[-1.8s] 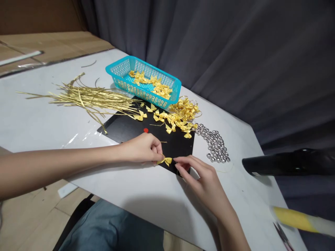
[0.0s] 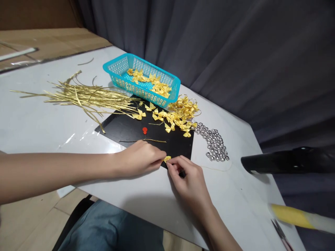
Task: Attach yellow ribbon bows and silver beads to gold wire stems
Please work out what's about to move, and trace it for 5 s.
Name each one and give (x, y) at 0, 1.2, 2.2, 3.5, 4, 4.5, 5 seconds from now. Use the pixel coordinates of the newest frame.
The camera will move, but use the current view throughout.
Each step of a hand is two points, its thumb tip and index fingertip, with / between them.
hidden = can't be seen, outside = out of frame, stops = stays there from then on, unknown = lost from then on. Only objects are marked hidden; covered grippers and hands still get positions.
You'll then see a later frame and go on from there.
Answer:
yellow ribbon bow: (167, 159) (173, 158) (178, 156) (178, 153) (179, 155) (176, 149) (176, 158)
left hand: (158, 160)/(155, 166) (165, 163)/(164, 165) (168, 158)/(171, 159) (166, 155)/(173, 156) (165, 157)/(173, 158) (167, 151)/(170, 152) (168, 159)/(172, 160)
right hand: (171, 164)/(168, 170) (176, 163)/(173, 166) (179, 164)/(177, 166) (182, 164)/(178, 167) (179, 164)/(178, 168) (176, 163)/(175, 160) (177, 163)/(180, 164)

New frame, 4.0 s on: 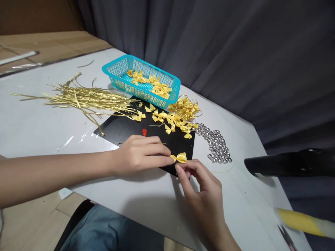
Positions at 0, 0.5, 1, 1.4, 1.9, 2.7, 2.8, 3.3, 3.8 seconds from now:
yellow ribbon bow: (178, 158) (175, 151) (176, 161) (172, 166) (176, 182) (150, 246) (151, 245) (171, 178) (165, 178)
needle with gold thread: hidden (173, 157) (174, 153) (174, 170) (190, 165) (246, 167) (245, 170) (256, 156) (207, 157)
left hand: (164, 160)/(172, 161) (167, 154)/(170, 154) (168, 162)/(172, 163) (168, 165)/(172, 167) (167, 180)/(171, 184) (148, 238)/(146, 247) (150, 238)/(149, 247) (160, 171)/(169, 177) (163, 149)/(168, 148)
right hand: (179, 167)/(178, 171) (176, 166)/(174, 163) (177, 166)/(180, 167) (178, 163)/(176, 166) (207, 150)/(206, 151) (269, 150)/(274, 156) (272, 150)/(276, 157) (269, 148)/(269, 155) (221, 148)/(220, 147)

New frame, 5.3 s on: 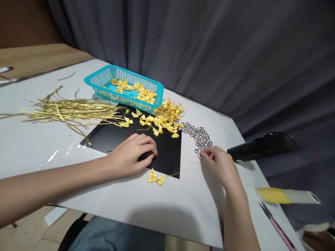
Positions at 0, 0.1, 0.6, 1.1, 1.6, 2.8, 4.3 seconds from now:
silver bead: (197, 151) (197, 151) (197, 151) (196, 151) (196, 148) (179, 150) hidden
needle with gold thread: (195, 162) (195, 162) (195, 162) (194, 161) (193, 162) (173, 174) hidden
left hand: (153, 154)/(156, 157) (153, 155)/(156, 157) (153, 155)/(156, 157) (153, 155)/(156, 157) (153, 155)/(156, 157) (156, 157)/(159, 158) (154, 180)/(155, 183)
right hand: (204, 152)/(201, 155) (204, 153)/(201, 156) (202, 153)/(200, 152) (195, 155)/(194, 155) (196, 151)/(195, 149) (181, 152)/(179, 144) (165, 179)/(161, 184)

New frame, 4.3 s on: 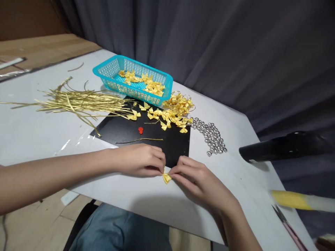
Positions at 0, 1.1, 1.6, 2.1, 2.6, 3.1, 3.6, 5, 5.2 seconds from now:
yellow ribbon bow: (166, 178) (166, 178) (165, 179) (166, 179) (166, 178) (167, 178) (170, 155) (168, 161) (166, 160)
needle with gold thread: hidden hidden hidden hidden hidden (163, 176) (167, 159) hidden hidden
left hand: (162, 174)/(163, 177) (163, 173)/(163, 177) (164, 173)/(161, 174) (165, 172)/(161, 173) (165, 172)/(161, 174) (167, 174)/(163, 174) (169, 152)/(166, 156) (166, 155)/(163, 161) (166, 156)/(162, 158)
right hand: (173, 174)/(169, 179) (169, 174)/(168, 178) (167, 174)/(166, 178) (167, 174)/(166, 179) (175, 170)/(171, 178) (171, 173)/(166, 179) (178, 162)/(174, 157) (174, 155)/(173, 158) (171, 156)/(169, 158)

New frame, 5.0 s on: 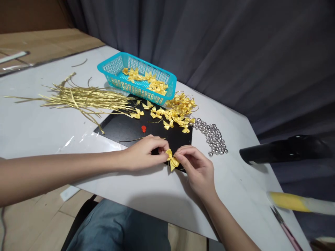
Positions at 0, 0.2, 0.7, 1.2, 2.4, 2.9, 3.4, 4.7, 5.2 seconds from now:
yellow ribbon bow: (172, 160) (169, 159) (167, 161) (164, 159) (168, 154) (170, 153) (175, 155) (178, 168) (179, 168)
silver bead: hidden hidden hidden hidden (169, 160) (173, 155) (177, 150) (182, 163) (188, 160)
needle with gold thread: hidden hidden hidden hidden (203, 150) (230, 155) (184, 170) (188, 164) (184, 160)
left hand: (169, 154)/(166, 160) (169, 155)/(165, 157) (165, 155)/(161, 156) (165, 156)/(165, 154) (166, 147)/(163, 150) (167, 147)/(164, 149) (168, 149)/(168, 152) (170, 168)/(165, 173) (170, 167)/(164, 172)
right hand: (177, 155)/(176, 157) (174, 155)/(173, 157) (169, 158)/(167, 160) (168, 157)/(167, 160) (223, 150)/(227, 152) (271, 157)/(276, 157) (233, 183)/(238, 182) (185, 164)/(186, 165) (191, 161)/(196, 163)

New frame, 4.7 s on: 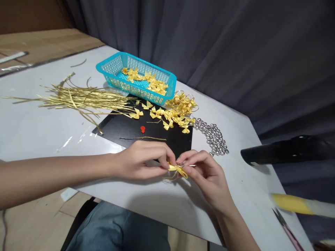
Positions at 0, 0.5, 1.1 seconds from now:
silver bead: (181, 165) (187, 161) (189, 159)
needle with gold thread: (187, 166) (184, 162) (181, 158)
left hand: (169, 170)/(164, 175) (169, 169)/(163, 174) (178, 170)/(163, 158)
right hand: (184, 165)/(186, 167) (191, 162)/(195, 164) (189, 162)/(196, 164)

